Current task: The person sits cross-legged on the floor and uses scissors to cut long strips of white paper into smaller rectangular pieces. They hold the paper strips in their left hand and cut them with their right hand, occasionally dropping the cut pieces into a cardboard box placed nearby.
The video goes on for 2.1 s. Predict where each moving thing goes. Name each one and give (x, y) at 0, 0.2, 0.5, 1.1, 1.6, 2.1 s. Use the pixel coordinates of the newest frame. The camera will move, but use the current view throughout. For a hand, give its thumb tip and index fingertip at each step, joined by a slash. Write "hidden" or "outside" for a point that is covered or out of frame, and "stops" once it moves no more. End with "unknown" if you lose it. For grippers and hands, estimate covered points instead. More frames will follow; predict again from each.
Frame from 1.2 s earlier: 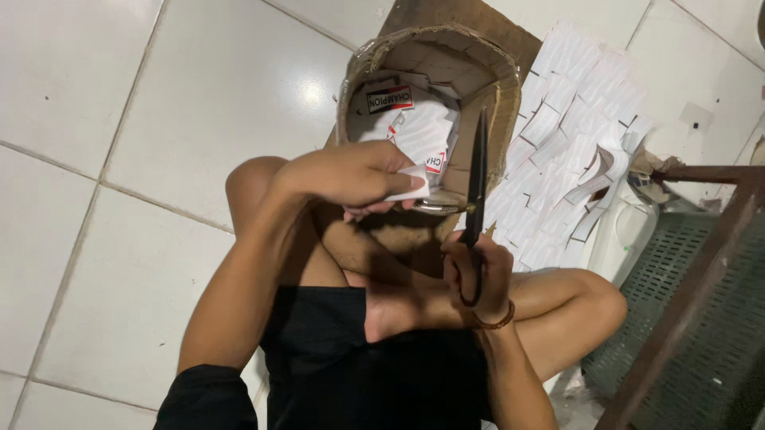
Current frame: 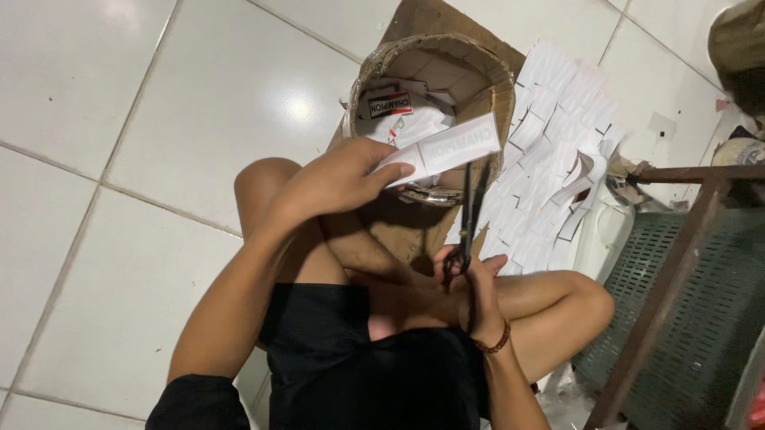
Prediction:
black scissors: (465, 234) (440, 226) (442, 222) stops
white Champion label paper strip: (435, 153) (442, 164) (443, 171) (444, 170) (445, 170) (410, 179)
left hand: (403, 173)/(405, 188) (415, 181)/(424, 182) (412, 181)/(431, 177) (414, 181)/(430, 182) (413, 183)/(412, 203) (408, 186)/(408, 207)
right hand: (455, 263)/(437, 261) (430, 278)/(423, 265) (431, 275)/(424, 265) (436, 263)/(431, 262) stops

